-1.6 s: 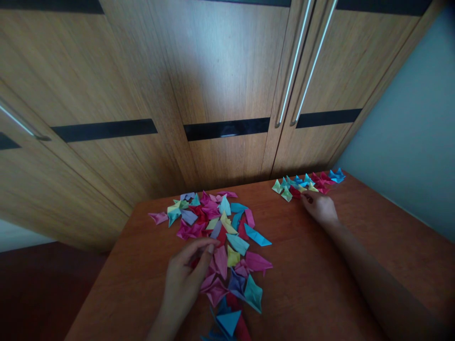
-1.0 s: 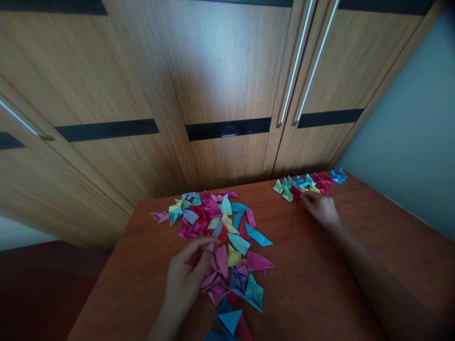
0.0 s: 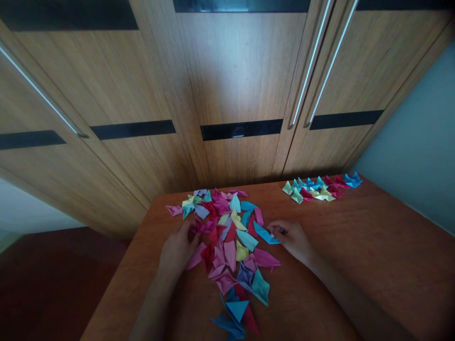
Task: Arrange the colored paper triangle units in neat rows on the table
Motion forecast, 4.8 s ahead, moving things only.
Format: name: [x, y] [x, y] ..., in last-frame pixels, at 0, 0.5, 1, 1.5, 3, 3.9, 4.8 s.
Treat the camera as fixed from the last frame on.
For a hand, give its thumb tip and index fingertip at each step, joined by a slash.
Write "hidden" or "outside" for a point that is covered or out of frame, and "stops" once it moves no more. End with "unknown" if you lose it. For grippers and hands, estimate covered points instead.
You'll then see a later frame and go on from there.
magenta paper boat: [202, 226] [201, 228] [230, 232] [242, 244] [245, 245] stops
left hand: [198, 233]/[198, 227] [189, 232]/[193, 228] [217, 239]/[220, 231] [234, 250]/[236, 244] [240, 252]/[243, 253] [242, 248]/[243, 244] [243, 251]/[242, 246]
right hand: [272, 228]/[268, 231] [273, 228]/[269, 231] [256, 236]/[250, 223] [253, 249]/[247, 241] [250, 250]/[245, 253] [252, 249]/[242, 245] [249, 249]/[245, 245]

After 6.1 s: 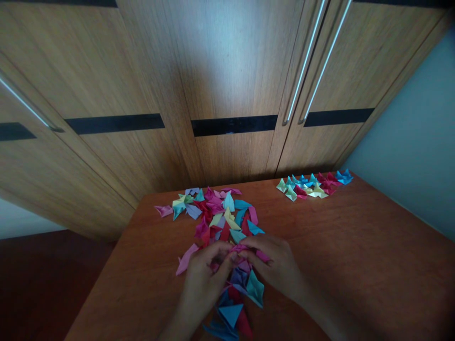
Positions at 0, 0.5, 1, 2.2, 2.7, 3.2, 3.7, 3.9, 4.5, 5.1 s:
magenta paper boat: [239, 249] [238, 248] [236, 242] [255, 221] [345, 189] [339, 187] stops
left hand: [236, 254]/[241, 253] [230, 252]/[237, 249] [225, 247]/[228, 241] [220, 241]/[223, 234] [218, 239]/[218, 234] [217, 238]/[216, 234] [212, 237]/[212, 233] [197, 230]/[196, 225] [199, 236]/[203, 230] [202, 232]/[204, 229]
right hand: [244, 252]/[238, 250] [248, 249]/[240, 250] [255, 241]/[250, 243] [277, 225]/[273, 225] [356, 196]/[358, 195] [347, 193]/[352, 193] [343, 193]/[349, 192] [344, 194]/[351, 194] [267, 218]/[262, 220] [256, 281]/[251, 266]

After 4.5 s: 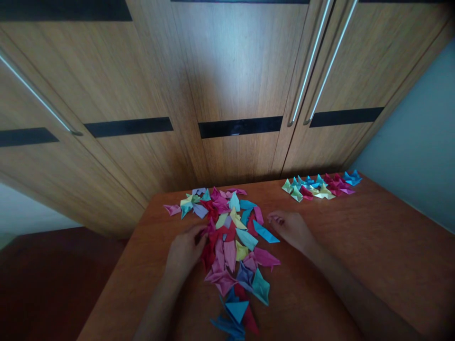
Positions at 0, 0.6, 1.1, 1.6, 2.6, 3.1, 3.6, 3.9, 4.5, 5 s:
pink paper boat: [212, 228] [214, 224] [236, 233] [243, 238] [345, 176] [359, 188] [352, 185] stops
light pink folded paper: [250, 262] [251, 260] [256, 253] stops
left hand: [206, 233]/[210, 228] [209, 230]/[210, 227] [225, 243]/[233, 239] [232, 248]/[238, 239] [220, 239]/[224, 231] [220, 238]/[224, 231] [218, 236]/[222, 230] [218, 236]/[221, 230] [195, 226]/[196, 219] [188, 226]/[181, 214]
right hand: [272, 218]/[267, 220] [262, 278]/[256, 264] [254, 238]/[247, 229] [257, 238]/[250, 236] [357, 186]/[356, 184] [367, 193]/[372, 193] [359, 190]/[363, 190] [356, 189]/[362, 190] [332, 190]/[331, 188] [268, 223]/[262, 216]

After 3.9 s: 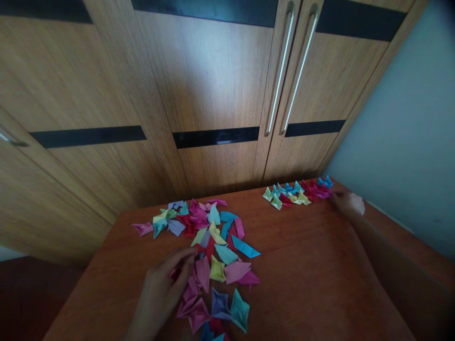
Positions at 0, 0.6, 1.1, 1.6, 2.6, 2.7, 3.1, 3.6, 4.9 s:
light teal paper boat: [159, 226] [159, 226] [159, 226] [164, 227] [172, 232] [175, 234] [217, 256] [219, 258] [338, 190]
lavender folded paper: [176, 226] [176, 226] [176, 226] [176, 226] [177, 225] [182, 227] [203, 234] [234, 244] [237, 242]
left hand: [193, 259]/[197, 251] [167, 250]/[169, 241] [162, 248]/[154, 234] [170, 245]/[169, 235] [167, 240]/[164, 236] [171, 242]/[169, 236] [208, 262]/[210, 253] [212, 264]/[215, 246] [205, 256]/[208, 253]
right hand: [330, 195]/[335, 195] [309, 198]/[308, 196] [250, 236]/[243, 230] [246, 243]/[238, 239] [246, 242]/[240, 240] [247, 240]/[241, 238] [230, 262]/[225, 250] [236, 264]/[225, 263] [346, 196]/[348, 192]

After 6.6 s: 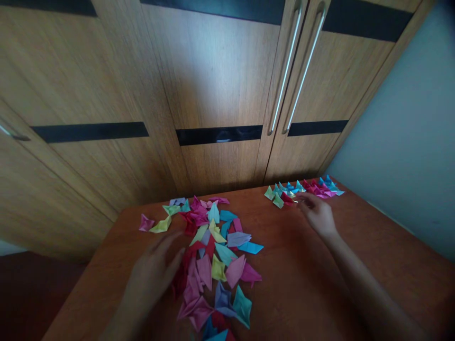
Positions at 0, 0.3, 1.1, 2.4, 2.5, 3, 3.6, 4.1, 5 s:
red paper boat: [196, 250] [196, 250] [195, 250] [224, 265] [224, 264] [221, 262] [222, 260] [287, 203] [278, 211]
left hand: [184, 247]/[183, 234] [176, 251]/[167, 232] [192, 254]/[196, 247] [220, 265]/[221, 265] [216, 263]/[220, 261] [210, 262]/[215, 259] [209, 259]/[214, 255] [206, 255]/[209, 254] [199, 251]/[202, 251]
right hand: [300, 202]/[296, 196] [252, 232]/[245, 228] [249, 238]/[244, 235] [235, 268]/[228, 263] [236, 267]/[230, 262] [238, 265]/[234, 262] [240, 262]/[238, 262] [294, 211]/[293, 211] [283, 218]/[287, 221]

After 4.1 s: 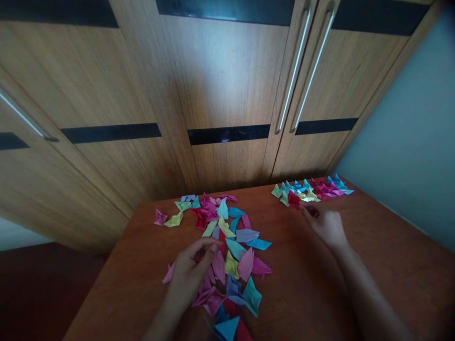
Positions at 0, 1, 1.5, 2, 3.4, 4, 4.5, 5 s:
red paper boat: [294, 200] [285, 208] stops
red paper boat: [194, 269] [194, 269] [194, 269] [194, 269] [237, 250] [240, 254] stops
left hand: [217, 246]/[220, 246] [211, 242]/[213, 243] [188, 236]/[191, 233] [178, 280]/[180, 255] [223, 253]/[229, 248] [229, 257]/[234, 252] [229, 258]/[232, 250] [235, 256]/[233, 251]
right hand: [301, 208]/[300, 208] [290, 215]/[294, 218] [289, 215]/[295, 220] [275, 220]/[277, 224] [251, 260]/[246, 249] [250, 258]/[244, 250] [252, 256]/[247, 257] [248, 255]/[244, 251]

